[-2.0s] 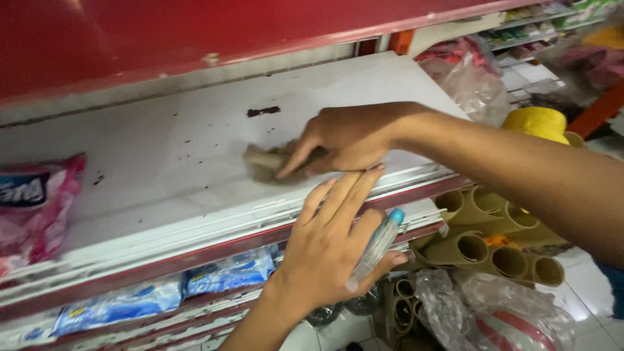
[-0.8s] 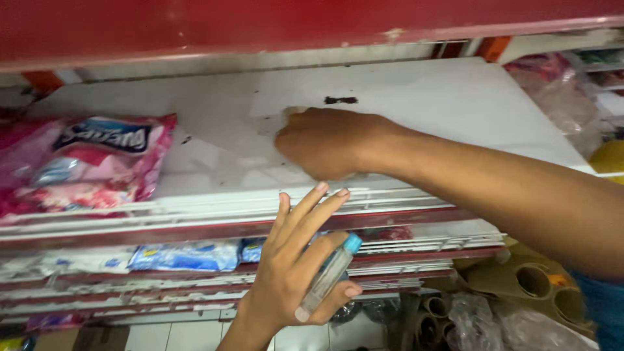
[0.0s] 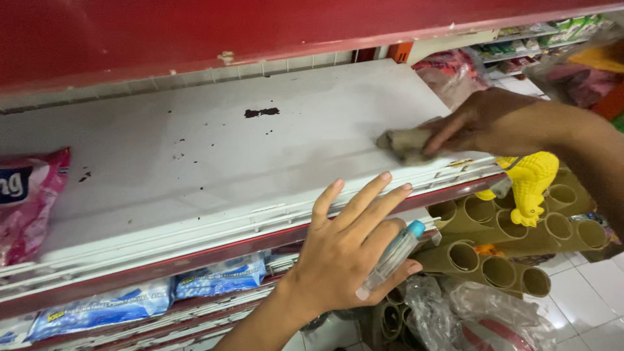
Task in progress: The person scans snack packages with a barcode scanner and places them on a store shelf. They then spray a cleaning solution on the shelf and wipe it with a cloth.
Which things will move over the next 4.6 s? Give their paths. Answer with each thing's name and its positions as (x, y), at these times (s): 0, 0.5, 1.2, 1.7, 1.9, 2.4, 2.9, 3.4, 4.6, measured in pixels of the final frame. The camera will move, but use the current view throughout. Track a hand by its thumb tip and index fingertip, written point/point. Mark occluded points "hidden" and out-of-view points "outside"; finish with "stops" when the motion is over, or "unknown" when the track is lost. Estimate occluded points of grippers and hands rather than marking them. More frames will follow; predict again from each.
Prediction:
beige cleaning cloth: (409, 143) (222, 140) outside outside outside outside outside outside outside
blue spray bottle: (390, 261) (253, 318) outside outside outside outside outside outside outside
left hand: (422, 266)/(399, 234) (291, 320)/(274, 274) outside outside outside outside outside outside outside
right hand: (446, 154)/(433, 154) (241, 174)/(236, 168) outside outside outside (27, 345)/outside outside outside outside

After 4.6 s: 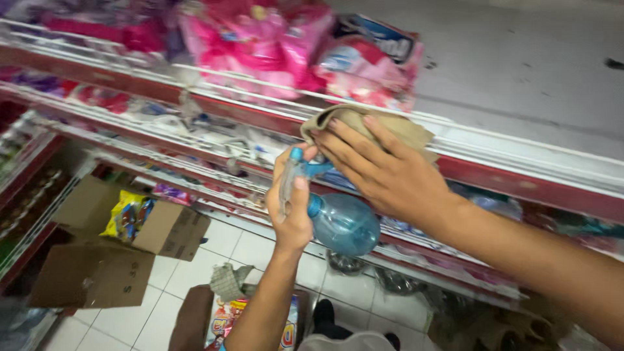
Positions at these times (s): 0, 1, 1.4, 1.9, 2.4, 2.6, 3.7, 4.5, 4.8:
beige cleaning cloth: (371, 131) (541, 161) outside outside outside outside outside outside outside
blue spray bottle: (333, 214) (530, 245) outside outside outside outside outside outside outside
left hand: (299, 177)/(306, 151) (543, 238)/(506, 195) outside outside outside outside outside outside outside
right hand: (359, 180)/(322, 140) (507, 198)/(509, 163) outside outside outside outside outside outside outside

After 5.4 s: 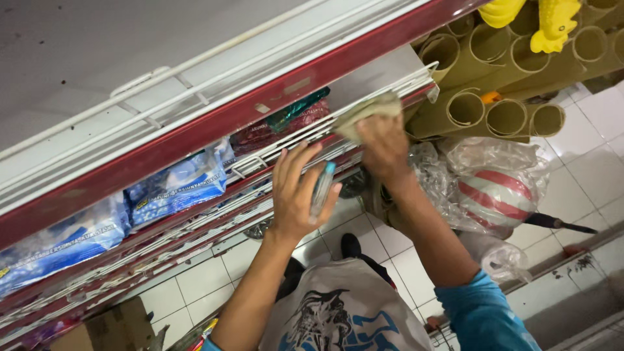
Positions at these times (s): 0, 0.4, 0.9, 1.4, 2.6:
beige cleaning cloth: (369, 114) (346, 130) (307, 145) (268, 170) (109, 259)
blue spray bottle: (321, 193) (322, 187) (277, 220) (176, 260) outside
left hand: (337, 184)/(324, 166) (338, 179)/(325, 162) (292, 210)/(280, 192) (184, 253)/(153, 229) (48, 347)/outside
right hand: (369, 133)/(363, 120) (336, 157)/(334, 137) (299, 171)/(290, 159) (264, 191)/(259, 180) (124, 285)/(81, 290)

